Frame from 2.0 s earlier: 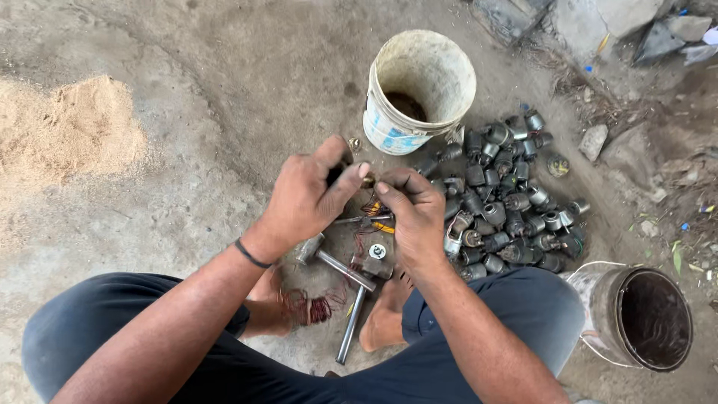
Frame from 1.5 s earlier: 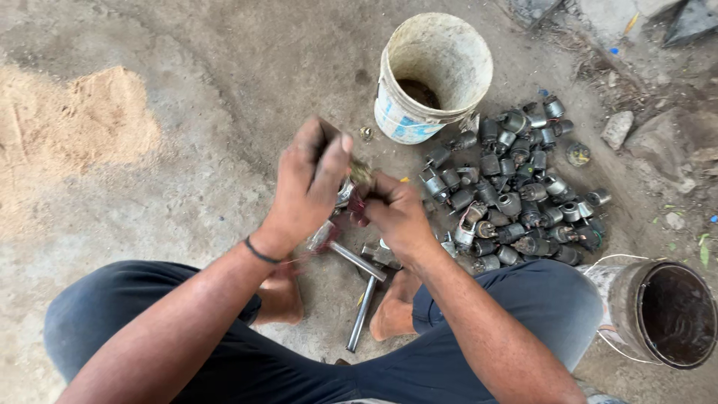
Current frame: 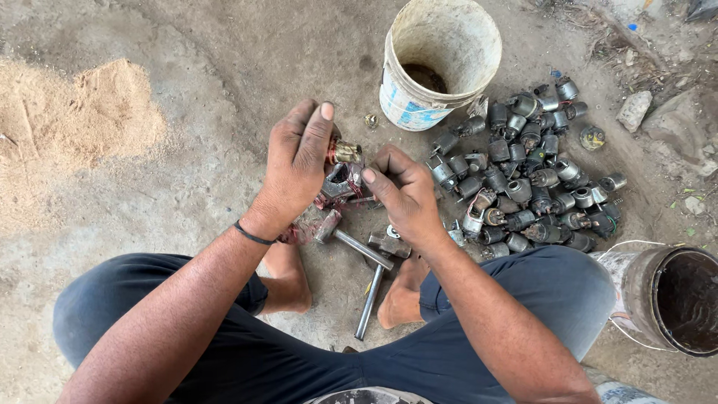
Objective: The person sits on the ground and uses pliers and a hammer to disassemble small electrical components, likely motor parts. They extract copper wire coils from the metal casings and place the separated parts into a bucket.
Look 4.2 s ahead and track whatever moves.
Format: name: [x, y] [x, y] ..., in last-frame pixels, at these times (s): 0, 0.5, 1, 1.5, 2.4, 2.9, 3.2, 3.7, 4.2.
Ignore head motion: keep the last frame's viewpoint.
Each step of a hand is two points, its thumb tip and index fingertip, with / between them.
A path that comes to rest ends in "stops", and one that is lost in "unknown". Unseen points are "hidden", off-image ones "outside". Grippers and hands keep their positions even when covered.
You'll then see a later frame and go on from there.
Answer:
small motor armature with brass end: [340, 151] [343, 142] [349, 150] [343, 149] [331, 147] [281, 107] hidden hidden hidden
tangle of reddish copper wire: [350, 193] [343, 188] hidden hidden [379, 188] [328, 175] [327, 206] [326, 254] [311, 234]
left hand: [325, 109]/[325, 138] [330, 107]/[317, 116] [345, 125]/[328, 128] [362, 128]/[335, 122] [342, 131]/[325, 119] [267, 63]/[250, 85] [317, 93]/[285, 98] [354, 120]/[322, 120] [366, 137]/[338, 124]
right hand: [362, 171]/[375, 185] [358, 193]/[357, 201] [360, 169]/[375, 144] [361, 164]/[365, 153] [413, 138]/[423, 168] [386, 164]/[390, 173] [356, 166]/[365, 145] [357, 169]/[362, 161] [346, 169]/[367, 149]

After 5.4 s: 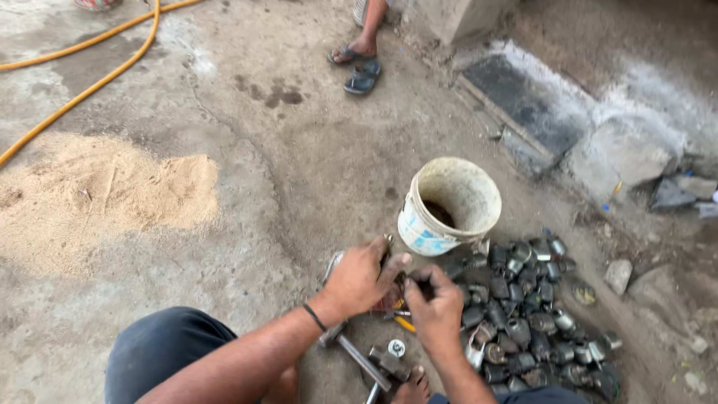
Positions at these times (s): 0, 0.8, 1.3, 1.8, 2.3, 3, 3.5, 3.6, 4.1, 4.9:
small motor armature with brass end: [398, 276] [397, 274] [388, 280] [367, 255] [387, 279] [383, 267] [379, 268] [379, 273] [368, 253] [386, 279]
tangle of reddish copper wire: [389, 299] [427, 252] [406, 266] [391, 332] [391, 303] [387, 304] [379, 300] [385, 312] [383, 305] [384, 297]
left hand: [407, 263]/[386, 258] [399, 269]/[399, 250] [395, 258]/[381, 262] [365, 220]/[360, 238] [393, 247]/[383, 261] [388, 232]/[377, 250] [381, 235]/[373, 252] [384, 240]/[373, 255] [372, 220]/[366, 243] [389, 246]/[373, 252]
right hand: [409, 283]/[408, 281] [409, 282]/[406, 276] [399, 285]/[396, 277] [399, 302]/[390, 292] [407, 299]/[405, 287] [377, 323]/[398, 331] [395, 299]/[401, 281] [395, 296]/[398, 283] [388, 311]/[413, 324] [397, 295]/[403, 291]

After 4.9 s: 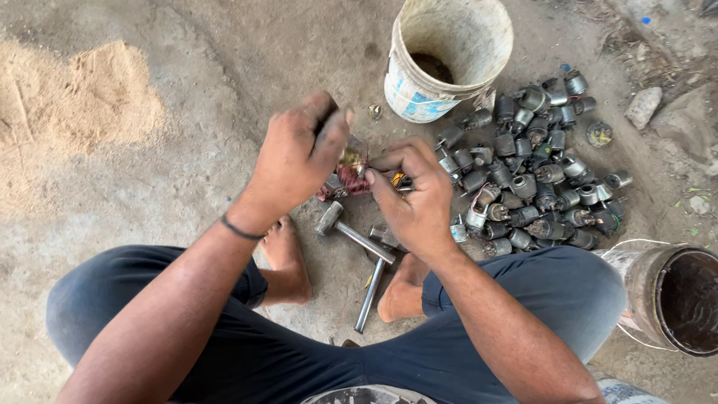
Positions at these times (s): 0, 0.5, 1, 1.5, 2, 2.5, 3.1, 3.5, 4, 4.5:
small motor armature with brass end: [350, 158] [323, 132] [346, 166] [330, 124] [347, 163] [351, 174] [320, 124] [341, 154] [351, 179] [314, 120]
tangle of reddish copper wire: [352, 181] [335, 166] [343, 189] [336, 185] [344, 184] [367, 196] [339, 170] [363, 204] [361, 213] [354, 168]
left hand: [345, 114]/[328, 127] [309, 83]/[306, 116] [349, 127]/[330, 132] [322, 81]/[320, 106] [354, 125]/[341, 130] [361, 142]/[347, 139] [305, 73]/[312, 101] [343, 106]/[343, 132] [356, 138]/[351, 151] [299, 78]/[300, 106]
right hand: [367, 175]/[375, 169] [388, 155]/[409, 170] [355, 181]/[361, 166] [388, 161]/[404, 172] [369, 185]/[367, 167] [380, 189]/[375, 178] [385, 167]/[386, 169] [366, 181]/[356, 164] [374, 181]/[364, 173] [417, 160]/[412, 152]

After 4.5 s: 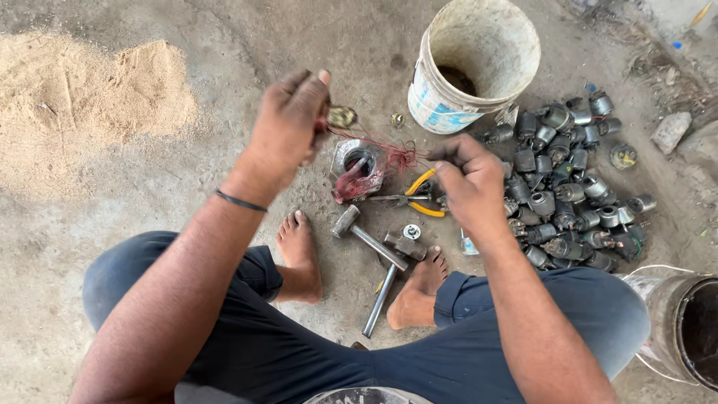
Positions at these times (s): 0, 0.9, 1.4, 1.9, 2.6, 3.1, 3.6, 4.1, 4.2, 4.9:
small motor armature with brass end: [334, 117] [372, 152] [346, 117] [365, 159] [345, 126] [366, 142] [348, 126] [358, 144] [363, 154] [362, 156]
tangle of reddish copper wire: [370, 166] [386, 170] [367, 162] [382, 194] [365, 168] [357, 193] [369, 157] [369, 177] [377, 189] [366, 189]
left hand: [322, 74]/[321, 102] [391, 131]/[351, 127] [336, 75]/[325, 100] [373, 123]/[354, 133] [344, 84]/[336, 112] [366, 106]/[355, 134] [345, 87]/[336, 106] [354, 102]/[348, 118] [367, 115]/[358, 129] [369, 112]/[345, 123]
right hand: [433, 162]/[429, 153] [397, 162]/[404, 158] [428, 159]/[417, 148] [390, 169]/[390, 165] [412, 162]/[433, 148] [379, 166]/[389, 158] [434, 157]/[420, 140] [401, 166]/[393, 146] [386, 173]/[373, 157] [393, 188]/[390, 186]

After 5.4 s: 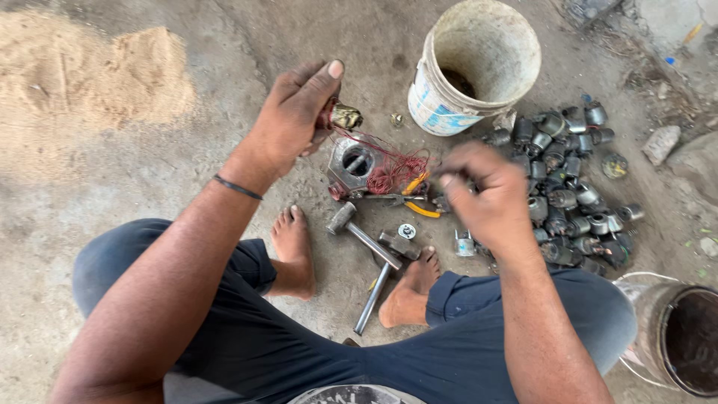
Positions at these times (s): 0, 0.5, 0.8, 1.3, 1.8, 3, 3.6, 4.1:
small motor armature with brass end: [340, 116] [372, 166] [374, 172] [348, 129] [348, 136] [363, 168] [323, 110] [371, 165]
tangle of reddish copper wire: [392, 174] [365, 205] [371, 202] [364, 178] [363, 168] [343, 215] [359, 191] [371, 199]
left hand: [337, 64]/[334, 100] [389, 127]/[372, 142] [392, 139]/[377, 151] [354, 81]/[339, 97] [356, 89]/[343, 114] [375, 140]/[356, 137] [318, 63]/[320, 92] [381, 125]/[373, 139]
right hand: [449, 178]/[444, 168] [377, 188]/[378, 181] [390, 191]/[388, 179] [389, 208]/[373, 201] [437, 164]/[437, 147] [403, 170]/[400, 170] [463, 157]/[455, 145] [384, 185]/[380, 170]

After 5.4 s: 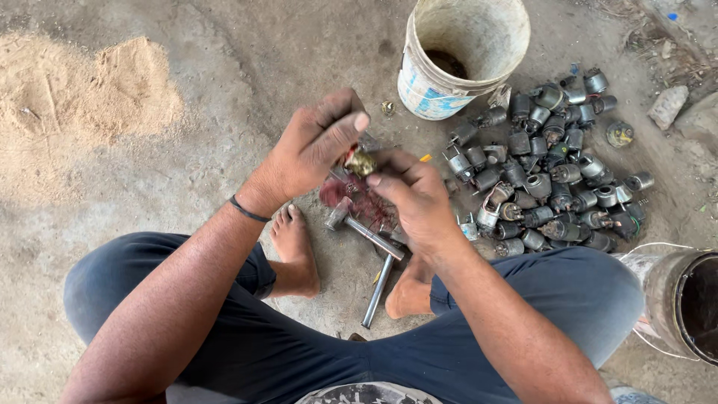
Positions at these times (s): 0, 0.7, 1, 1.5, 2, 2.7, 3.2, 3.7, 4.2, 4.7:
small motor armature with brass end: [357, 160] [359, 161] [313, 107] [315, 125] [354, 175] [349, 153] [293, 109] [349, 172] [318, 159] [289, 132]
tangle of reddish copper wire: [357, 199] [355, 204] [334, 163] [356, 161] [359, 212] [352, 191] [353, 163] [351, 205] [339, 190] [327, 177]
left hand: [364, 120]/[356, 134] [368, 137]/[347, 131] [298, 61]/[302, 88] [309, 73]/[317, 99] [370, 132]/[365, 143] [356, 113]/[343, 109] [284, 57]/[296, 90] [353, 134]/[350, 150] [327, 138]/[322, 131] [286, 101]/[286, 115]
right hand: [374, 180]/[366, 164] [395, 170]/[385, 165] [372, 197]/[361, 187] [436, 142]/[440, 120] [373, 182]/[362, 168] [408, 195]/[389, 190] [440, 143]/[432, 132] [371, 183]/[363, 176] [355, 183]/[346, 178] [386, 155]/[381, 143]

